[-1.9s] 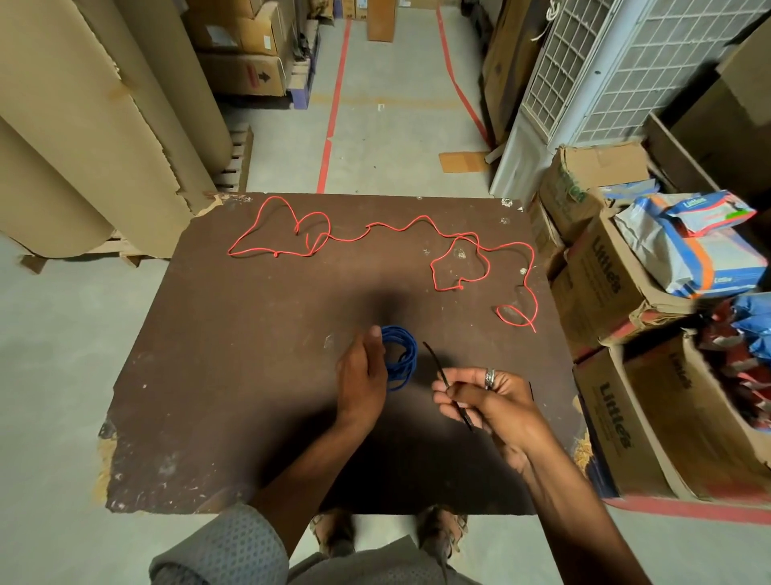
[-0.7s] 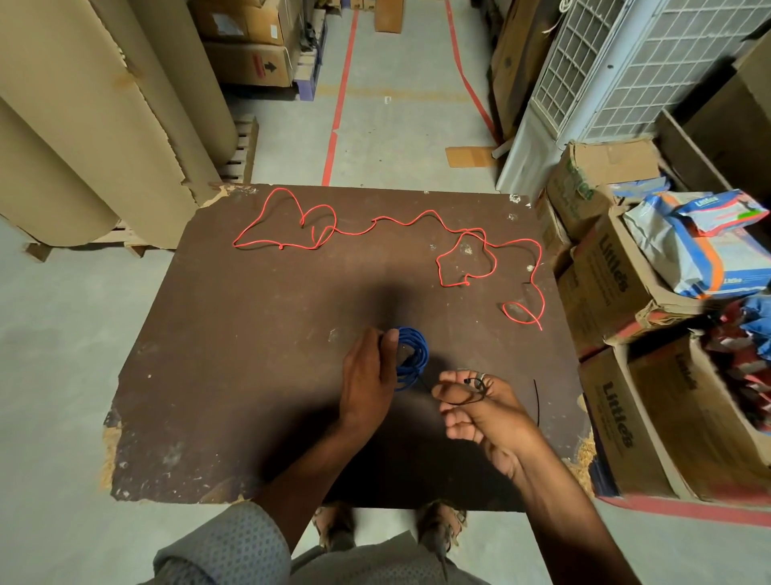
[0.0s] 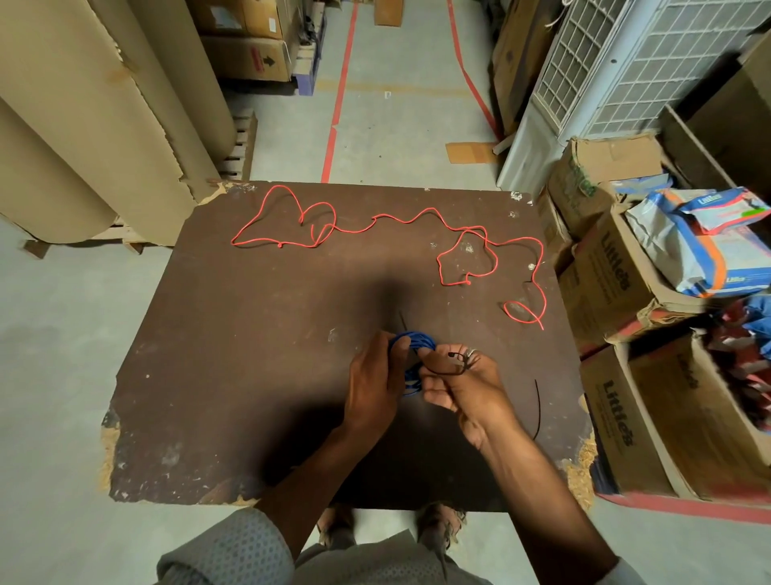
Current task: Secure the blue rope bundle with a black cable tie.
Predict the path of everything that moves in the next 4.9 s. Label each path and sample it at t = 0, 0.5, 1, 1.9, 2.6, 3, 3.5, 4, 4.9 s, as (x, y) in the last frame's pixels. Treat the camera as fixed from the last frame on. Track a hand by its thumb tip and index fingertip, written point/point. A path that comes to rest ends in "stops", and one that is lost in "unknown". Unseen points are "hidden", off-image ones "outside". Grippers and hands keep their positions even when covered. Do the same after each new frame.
black cable tie: (438, 369) (440, 354) (447, 325) (425, 339) (426, 334) (426, 326) (425, 326) (430, 340) (425, 313)
left hand: (402, 339)/(400, 350) (383, 321)/(394, 334) (401, 316)/(411, 334) (412, 328)/(414, 313) (413, 337)/(416, 332) (413, 335)/(415, 327) (414, 333)/(416, 324) (405, 325)/(405, 317) (414, 319)/(412, 314)
right hand: (421, 352)/(424, 351) (431, 367)/(426, 352) (435, 331)/(445, 360) (447, 323)/(437, 339) (442, 328)/(443, 329) (435, 330)/(438, 314) (434, 330)/(432, 325) (442, 332)/(446, 322) (432, 313)/(437, 304)

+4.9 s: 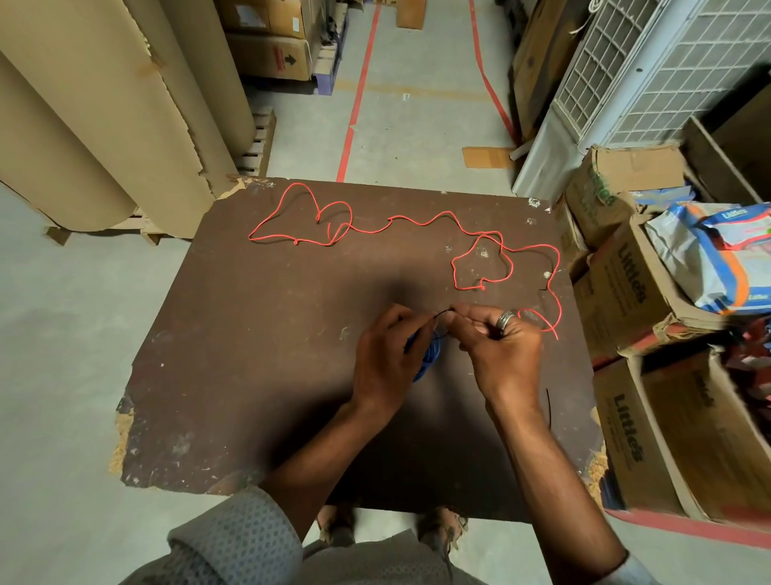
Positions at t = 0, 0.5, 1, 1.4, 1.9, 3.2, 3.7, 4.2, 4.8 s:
blue rope bundle: (426, 353) (429, 361) (429, 365) (430, 362) (424, 356) (425, 360) (430, 361) (430, 364) (442, 378)
black cable tie: (442, 316) (444, 322) (443, 343) (444, 340) (443, 340) (447, 339) (444, 335) (458, 334) (477, 325)
left hand: (431, 322)/(429, 316) (436, 327)/(433, 322) (430, 338)/(432, 330) (430, 337)/(432, 328) (430, 328)/(426, 323) (432, 332)/(428, 326) (439, 334)/(434, 329) (434, 332)/(434, 327) (440, 342)/(449, 328)
right hand: (449, 317)/(454, 308) (449, 323)/(453, 313) (450, 329)/(451, 325) (453, 328)/(454, 323) (448, 335)/(454, 329) (453, 337)/(458, 330) (449, 339)/(451, 333) (472, 324)/(470, 323) (523, 291)/(517, 298)

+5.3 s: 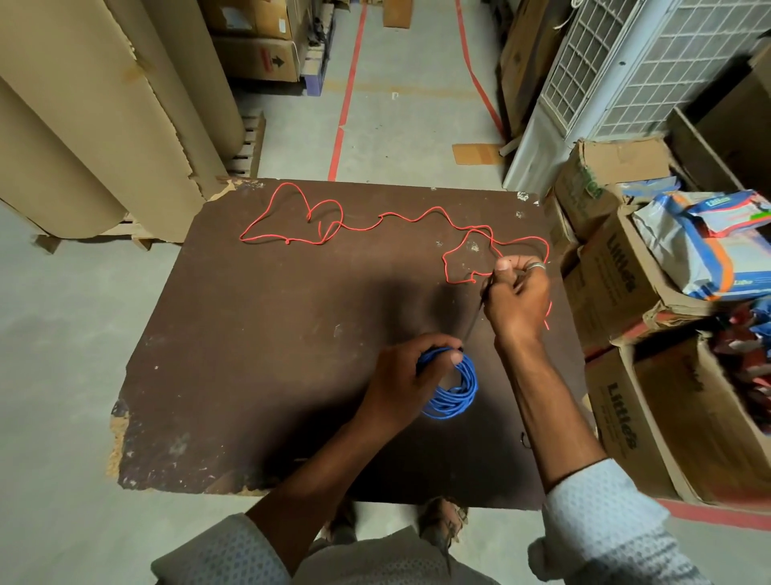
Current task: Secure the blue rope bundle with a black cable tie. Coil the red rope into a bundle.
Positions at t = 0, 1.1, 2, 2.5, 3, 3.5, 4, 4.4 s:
blue rope bundle: (448, 385) (450, 394) (517, 386) (527, 375) (521, 369) stops
black cable tie: (476, 317) (475, 340) (525, 358) (530, 346) (526, 339) stops
left hand: (451, 351)/(454, 341) (457, 367)/(454, 360) (501, 388)/(500, 376) (512, 387)/(517, 374) (466, 377)/(462, 366) (320, 336)/(322, 330) (252, 246)/(249, 236) (267, 246)/(268, 248)
right hand: (508, 258)/(502, 263) (465, 336)/(466, 346) (531, 377)/(533, 384) (544, 367)/(546, 376) (578, 332)/(566, 322) (422, 323)/(415, 321) (351, 377)/(342, 366) (349, 357)/(334, 347)

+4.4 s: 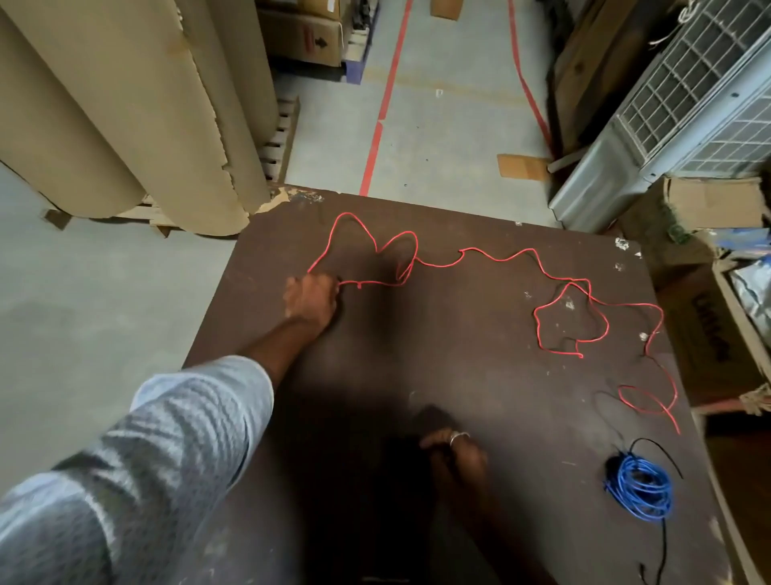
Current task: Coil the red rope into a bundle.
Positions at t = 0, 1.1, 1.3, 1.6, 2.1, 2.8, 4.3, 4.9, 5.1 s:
red rope: (492, 259) (465, 321) (459, 333) (448, 358) (460, 332) (472, 338) (526, 279) (590, 216) (575, 155)
left hand: (333, 285)/(331, 285) (409, 508)/(407, 486) (316, 501)/(322, 476) (218, 402)/(181, 350) (297, 374)/(312, 397) (348, 87)/(387, 78) (599, 153)/(636, 162) outside unknown
right hand: (437, 451)/(420, 438) (328, 379)/(335, 381) (305, 368)/(309, 374) (295, 374)/(278, 388) (443, 275)/(430, 276) (431, 368)/(420, 383) outside/(722, 438) outside outside/(769, 338)

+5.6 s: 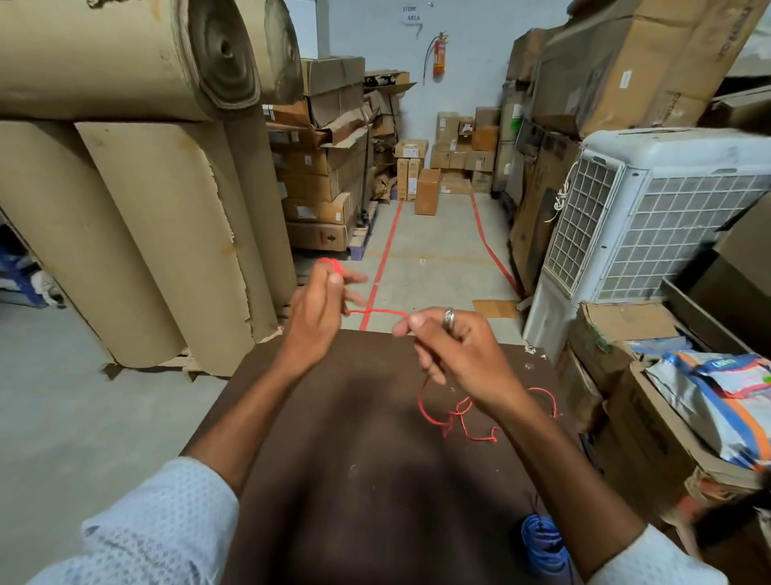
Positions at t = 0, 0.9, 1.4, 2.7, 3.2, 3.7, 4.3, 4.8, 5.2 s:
red rope: (367, 311) (339, 310) (403, 301) (405, 307) (369, 303) (331, 312) (351, 300) (401, 327) (374, 294)
left hand: (336, 271)/(350, 279) (310, 237)/(321, 227) (371, 319)/(388, 341) (390, 304)/(411, 327) (349, 272)/(378, 278) (301, 275)/(330, 277) (359, 301)/(367, 308) (377, 323)/(393, 358) (361, 274)/(391, 282)
right hand: (415, 313)/(399, 334) (369, 341)/(356, 364) (429, 274)/(420, 292) (426, 283)/(422, 307) (390, 324)/(394, 351) (369, 356)/(374, 380) (377, 339)/(383, 378) (442, 252)/(445, 274) (400, 326)/(394, 345)

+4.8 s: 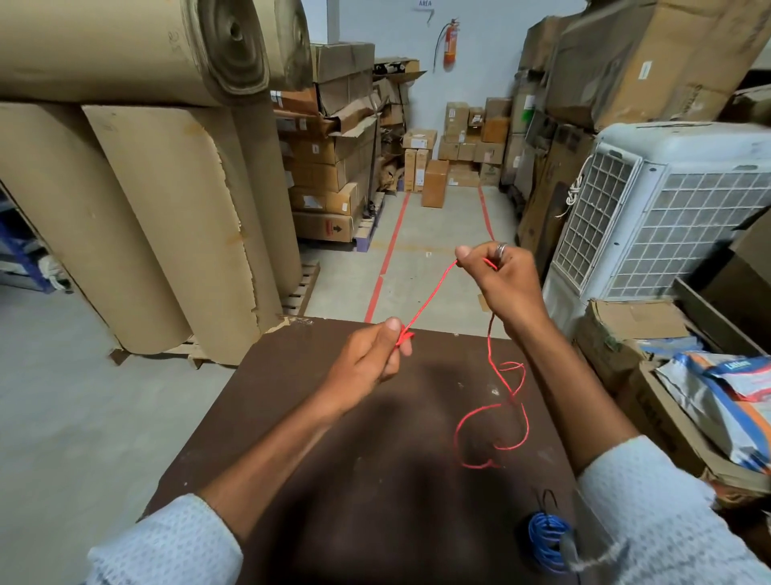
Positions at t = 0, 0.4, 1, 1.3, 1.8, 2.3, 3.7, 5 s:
red rope: (416, 322) (388, 288) (367, 283) (416, 315) (393, 266) (367, 265) (341, 218) (325, 259)
left hand: (392, 317)/(407, 353) (377, 267)/(407, 275) (373, 281)/(383, 287) (404, 306)/(426, 327) (388, 246)/(414, 242) (367, 273)/(382, 262) (336, 202)/(352, 198) (303, 242)/(334, 233)
right hand: (460, 245)/(462, 268) (412, 320)/(406, 340) (426, 310)/(428, 342) (463, 250)/(454, 279) (410, 300)/(397, 325) (423, 301)/(418, 327) (437, 313)/(416, 334) (392, 340)/(382, 365)

